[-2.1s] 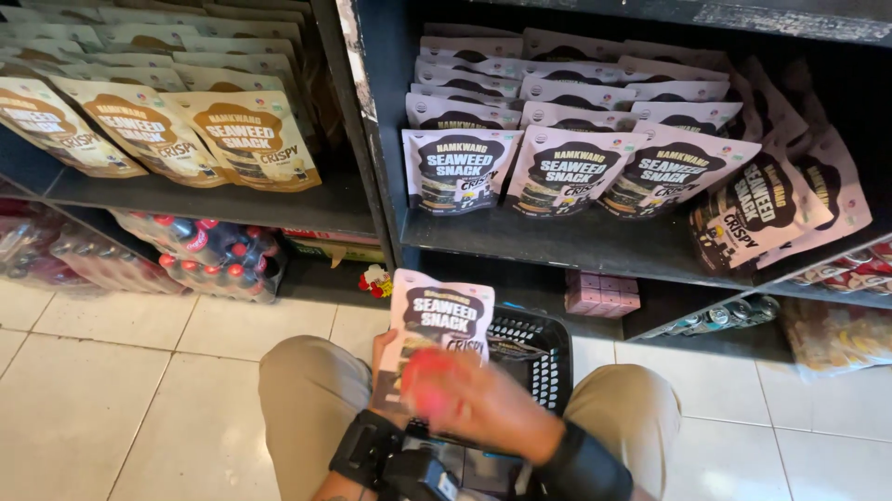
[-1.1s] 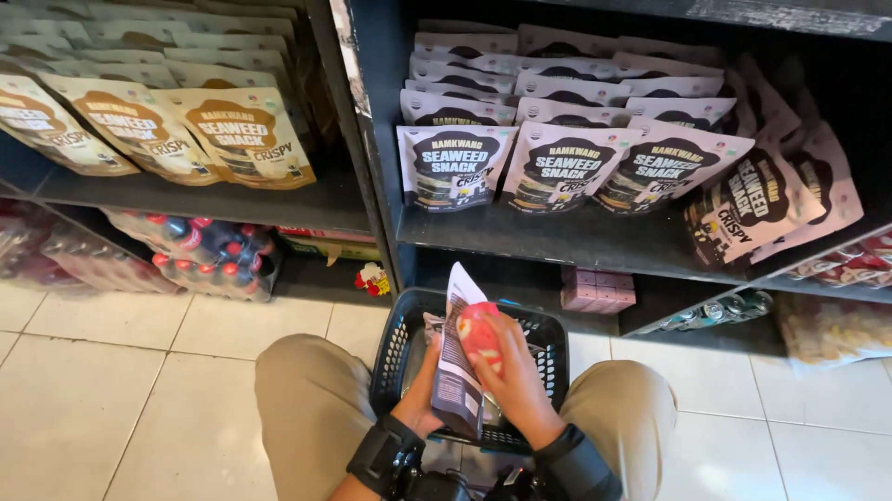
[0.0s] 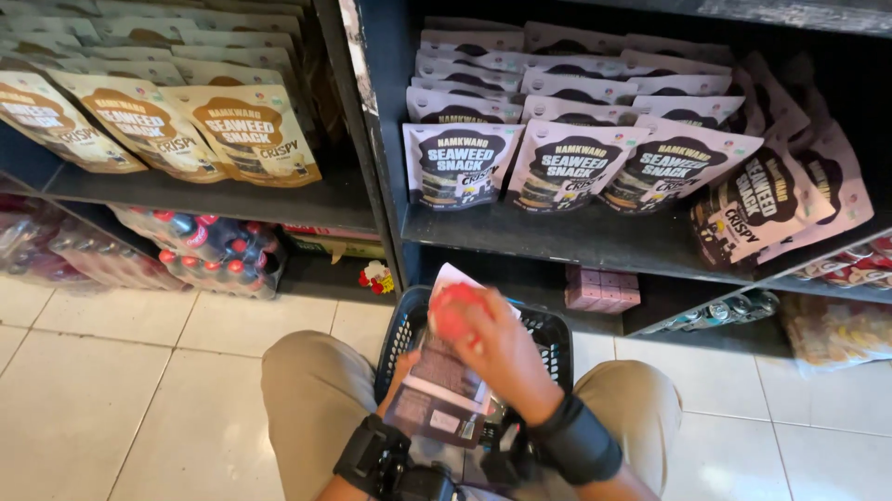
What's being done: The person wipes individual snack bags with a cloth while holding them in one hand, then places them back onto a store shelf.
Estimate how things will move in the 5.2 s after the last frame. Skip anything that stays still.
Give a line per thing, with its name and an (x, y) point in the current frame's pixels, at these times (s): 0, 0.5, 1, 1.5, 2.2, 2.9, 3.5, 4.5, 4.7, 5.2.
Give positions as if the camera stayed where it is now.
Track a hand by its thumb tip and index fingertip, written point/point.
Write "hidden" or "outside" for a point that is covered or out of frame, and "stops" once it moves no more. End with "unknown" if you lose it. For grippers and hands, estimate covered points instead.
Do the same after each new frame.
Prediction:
red cloth: (456, 310) (491, 295) (459, 387) (462, 292) (488, 220) (513, 209) stops
pink seaweed snack bag: (446, 362) (424, 348) (407, 329) (443, 355) (433, 349) (656, 262) (811, 203) (810, 177) (800, 174) (790, 170)
left hand: (417, 349)/(457, 350) (388, 342)/(442, 332) (365, 323)/(416, 313) (404, 338)/(439, 334) (389, 333)/(448, 329) (606, 315)/(594, 221) (736, 280)/(745, 174) (739, 248)/(725, 165) (742, 250)/(725, 169) (728, 240)/(718, 168)
right hand: (458, 342)/(451, 310) (488, 319)/(494, 289) (472, 423)/(452, 387) (464, 327)/(457, 295) (497, 244)/(491, 210) (578, 335)/(600, 283) (697, 263)/(722, 249) (719, 248)/(744, 240) (702, 257)/(726, 233) (702, 263)/(748, 235)

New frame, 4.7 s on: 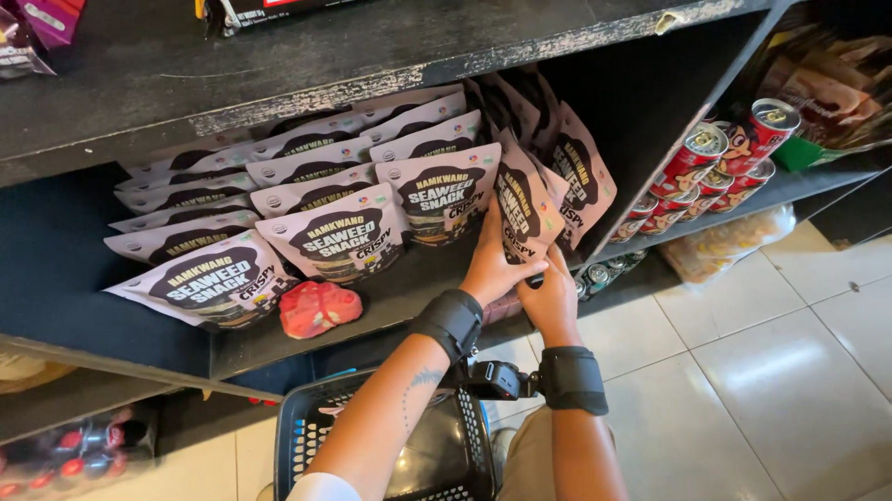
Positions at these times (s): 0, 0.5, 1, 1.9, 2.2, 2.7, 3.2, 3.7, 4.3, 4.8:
red cloth: (319, 308) (319, 308) (319, 308) (319, 308) (319, 308) (319, 308) (319, 308) (308, 312) outside outside
pink seaweed snack bag: hidden hidden hidden (404, 413) (399, 425) (313, 490) outside outside outside outside
pink seaweed snack bag: hidden hidden hidden (342, 439) (336, 473) hidden hidden hidden hidden hidden
left hand: (545, 264)/(498, 192) (537, 252)/(497, 188) (527, 267)/(478, 201) (344, 494)/(346, 481) (312, 482)/(307, 457) outside/(345, 491) outside/(258, 492) outside outside outside
right hand: (521, 278)/(531, 247) (519, 289)/(544, 248) (551, 286)/(559, 257) (423, 424)/(429, 413) (419, 394)/(420, 394) (287, 414)/(297, 406) (216, 457)/(227, 445) (320, 340)/(292, 322) outside outside

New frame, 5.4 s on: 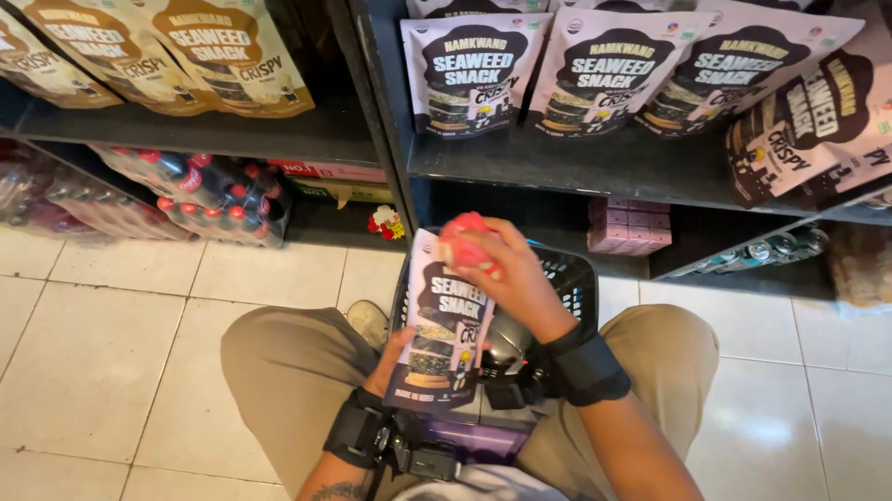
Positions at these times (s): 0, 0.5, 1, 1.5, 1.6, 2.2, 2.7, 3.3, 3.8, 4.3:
red cloth: (468, 244) (493, 316) (503, 308) (483, 319) (502, 281) (558, 298) (494, 354) (474, 370) (487, 243) (528, 278)
pink seaweed snack bag: (443, 323) (427, 306) (447, 293) (465, 299) (472, 325) (479, 286) (470, 278) (469, 304) (456, 340) (437, 311)
left hand: (410, 323)/(459, 330) (382, 302)/(428, 301) (404, 296)/(448, 296) (421, 302)/(454, 281) (439, 321)/(459, 289) (445, 319)/(438, 269) (428, 304)/(474, 314) (423, 310)/(483, 314) (426, 338)/(485, 332) (404, 316)/(455, 299)
right hand: (463, 276)/(464, 239) (489, 350)/(471, 316) (483, 345)/(465, 319) (465, 355)/(445, 331) (477, 321)/(463, 296) (519, 333)/(522, 296) (477, 382)/(454, 358) (451, 399)/(423, 375) (460, 289)/(448, 251) (500, 310)/(492, 276)

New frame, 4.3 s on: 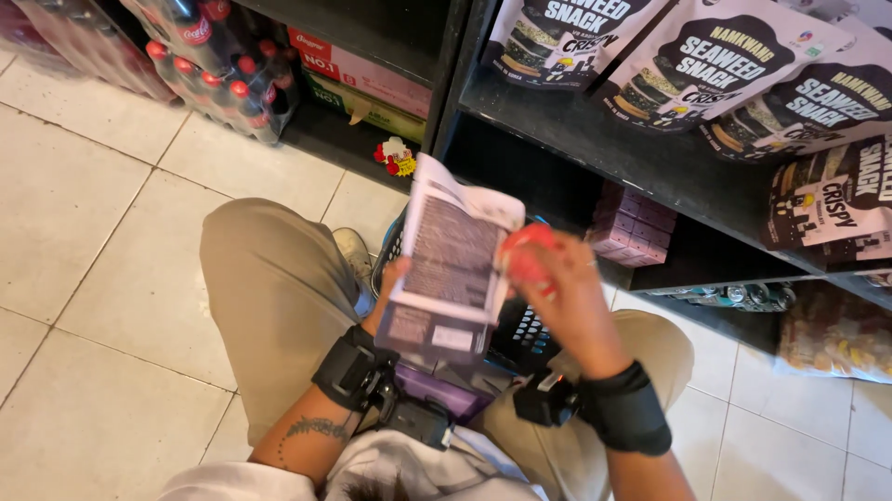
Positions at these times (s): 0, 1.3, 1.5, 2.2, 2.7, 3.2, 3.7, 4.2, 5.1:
red cloth: (530, 259) (517, 305) (477, 307) (477, 307) (477, 307) (477, 307) (477, 307) (492, 295) (470, 251)
pink seaweed snack bag: (449, 264) (448, 259) (454, 262) (574, 173) (573, 28) (555, 22) (553, 3) stops
pink seaweed snack bag: hidden hidden hidden (461, 227) (461, 227) (461, 227) (461, 227) (482, 228) (437, 220)
left hand: (418, 260)/(469, 258) (434, 259)/(460, 239) (448, 257)/(464, 231) (505, 157)/(506, 130) (515, 117)/(492, 30) (512, 135)/(515, 82) (448, 227)/(454, 222) (454, 232)/(464, 204) (410, 193)/(407, 195)
right hand: (521, 282)/(526, 246) (528, 284)/(541, 249) (517, 295)/(517, 249) (540, 213)/(553, 184) (543, 102)/(560, 89) (538, 104)/(562, 84) (549, 225)/(547, 221) (488, 285)/(485, 283) (465, 266)/(471, 264)

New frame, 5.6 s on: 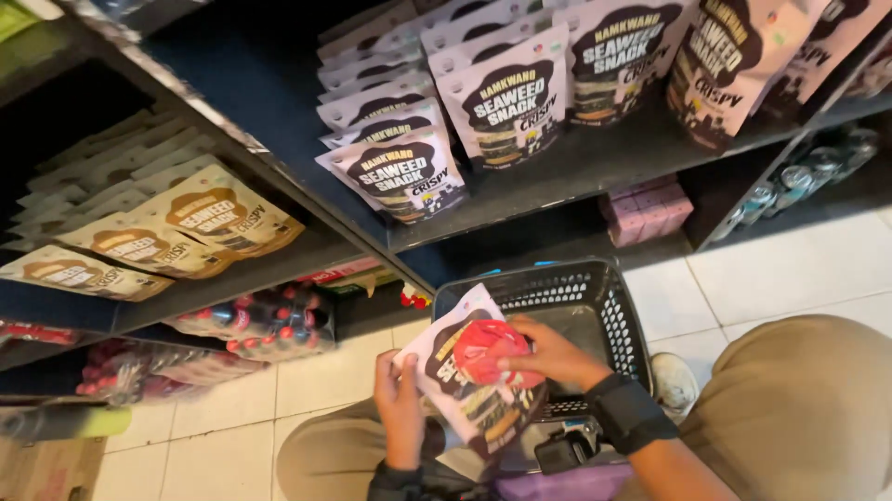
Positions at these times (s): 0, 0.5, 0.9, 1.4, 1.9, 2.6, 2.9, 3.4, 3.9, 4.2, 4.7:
red cloth: (492, 352) (500, 321) (498, 335) (476, 443) (476, 408) (464, 330) (522, 285) (506, 294) (542, 341) (514, 377) (487, 288)
pink seaweed snack bag: (471, 373) (466, 361) (476, 375) (457, 350) (466, 360) (513, 379) (494, 361) (492, 365) (449, 334) (444, 329) (499, 358)
left hand: (407, 360)/(407, 358) (426, 381)/(479, 357) (436, 374)/(491, 364) (419, 375)/(455, 334) (430, 361)/(479, 340) (475, 362)/(488, 343) (454, 356)/(474, 343) (448, 357)/(469, 344) (407, 343)/(427, 325) (402, 341)/(422, 321) (456, 350)/(479, 338)
right hand: (499, 367)/(491, 335) (503, 329)/(495, 310) (503, 358)/(504, 311) (496, 463)/(454, 429) (488, 433)/(456, 377) (479, 348)/(453, 304) (523, 310)/(509, 265) (507, 318)/(495, 278) (555, 363)/(529, 330) (530, 403)/(501, 366) (506, 313)/(481, 279)

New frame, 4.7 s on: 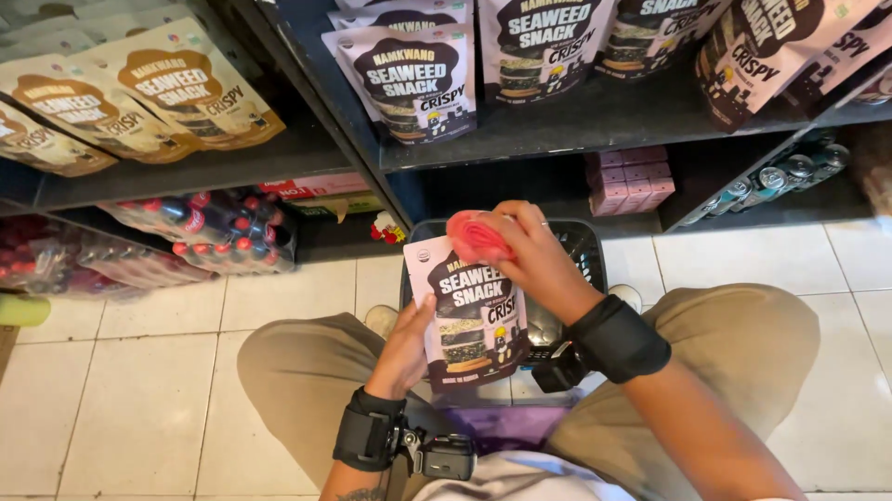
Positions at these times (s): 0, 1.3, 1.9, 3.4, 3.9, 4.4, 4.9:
red cloth: (478, 237) (523, 314) (451, 380) (446, 279) (421, 319) (451, 236) (491, 273)
pink seaweed snack bag: (468, 310) (429, 279) (454, 268) (478, 307) (464, 304) (451, 312) (435, 313)
left hand: (428, 295)/(451, 287) (399, 281)/(415, 266) (411, 294)/(472, 287) (418, 305)/(473, 290) (419, 305)/(460, 295) (415, 309)/(466, 303) (391, 300)/(443, 286)
right hand: (490, 266)/(475, 226) (515, 334)/(544, 281) (469, 394)/(432, 346) (452, 310)/(425, 271) (428, 347)/(404, 300) (452, 252)/(438, 200) (488, 292)/(482, 247)

